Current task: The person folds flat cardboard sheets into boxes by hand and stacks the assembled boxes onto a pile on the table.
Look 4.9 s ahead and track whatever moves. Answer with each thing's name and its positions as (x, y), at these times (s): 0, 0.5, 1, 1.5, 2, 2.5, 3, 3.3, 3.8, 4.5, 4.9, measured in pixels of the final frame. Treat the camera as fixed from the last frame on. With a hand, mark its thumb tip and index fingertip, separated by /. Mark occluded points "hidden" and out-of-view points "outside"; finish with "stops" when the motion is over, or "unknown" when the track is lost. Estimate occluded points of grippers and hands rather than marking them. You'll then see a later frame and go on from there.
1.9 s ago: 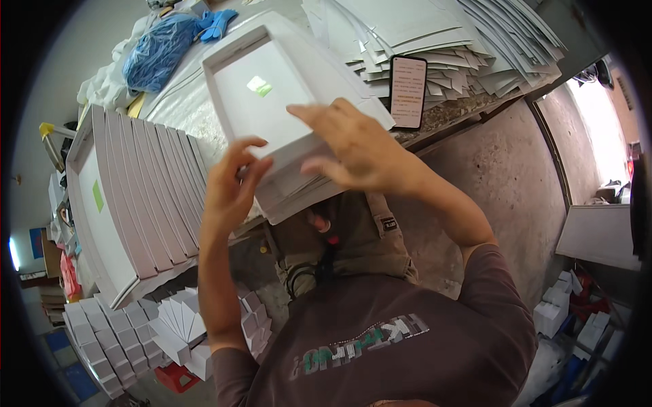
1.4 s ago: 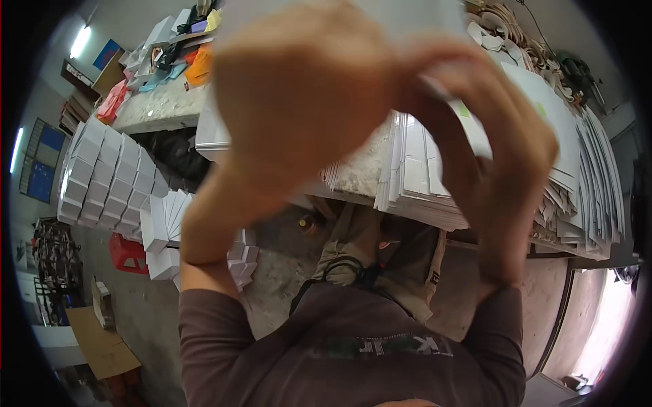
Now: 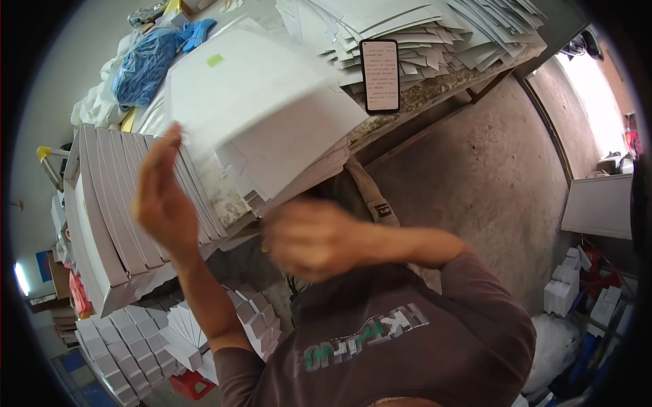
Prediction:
white cardboard box with green sticker: (239, 86) (247, 128) (230, 108) (174, 109) (262, 105) (265, 106) (241, 131) (241, 122) (237, 108) (85, 225) (85, 224)
left hand: (176, 156)/(174, 135) (199, 196)/(182, 183) (239, 173)/(232, 168) (191, 176)/(191, 196) (271, 212)/(249, 206) (254, 111)/(228, 33) (228, 201)/(225, 174) (244, 187)/(226, 159) (257, 162)/(247, 164) (90, 309)/(104, 281) (95, 318)/(84, 312)
right hand: (273, 255)/(270, 239) (319, 155)/(300, 132) (261, 155)/(283, 148) (384, 90)/(399, 86) (316, 110)/(306, 97) (347, 69)/(376, 51) (309, 161)/(299, 145) (313, 168)/(306, 154) (284, 145)/(279, 122) (116, 289)/(107, 265) (147, 280)/(123, 218)

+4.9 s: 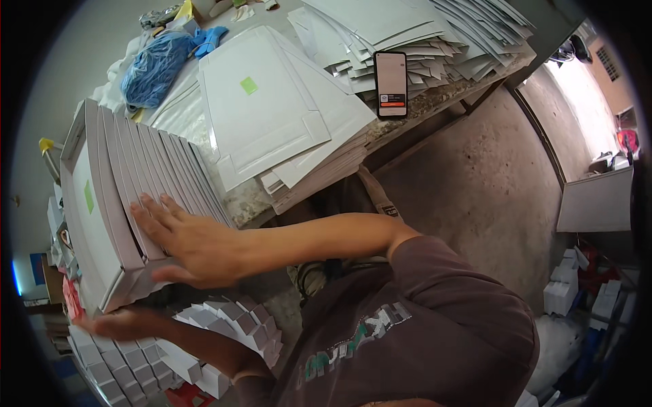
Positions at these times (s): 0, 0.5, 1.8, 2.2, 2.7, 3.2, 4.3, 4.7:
white cardboard box with green sticker: (260, 104) (261, 99) (348, 101) (265, 136) (268, 114) (255, 107) (89, 208) (76, 200)
white cardboard box with green sticker: (341, 112) (341, 112) (341, 112) (341, 112) (341, 112) (341, 112) (341, 112) (281, 103)
left hand: (96, 309)/(83, 303) (208, 172)/(209, 139) (276, 125)/(259, 111) (359, 131)/(348, 98) (293, 168)/(285, 149) (296, 157)/(277, 165) (105, 314)/(94, 298) (290, 184)/(281, 158)
right hand: (160, 272)/(141, 201) (325, 231)/(312, 217) (384, 117)/(380, 87) (409, 89)/(427, 61) (330, 133)/(322, 119) (322, 142)/(328, 127) (133, 166)/(150, 150) (345, 209)/(333, 203)

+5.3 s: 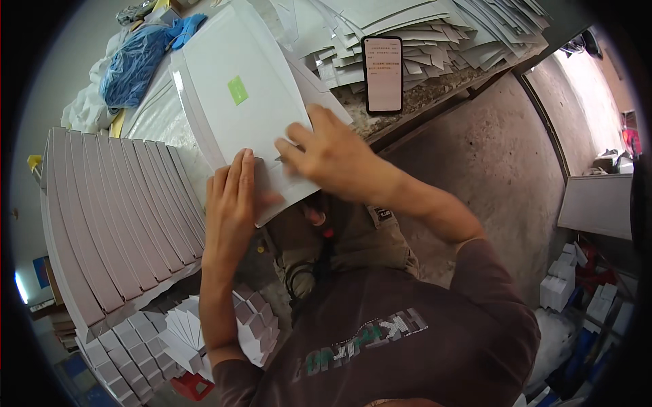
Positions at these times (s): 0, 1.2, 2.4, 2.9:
white cardboard box with green sticker: (247, 110) (276, 118) (83, 230) (48, 221)
left hand: (251, 182)/(242, 168) (303, 136)/(280, 68) (140, 332)/(105, 297) (63, 292)/(63, 270)
right hand: (297, 151)/(286, 129) (402, 75)/(437, 26) (140, 290)/(151, 251) (73, 318)/(62, 297)

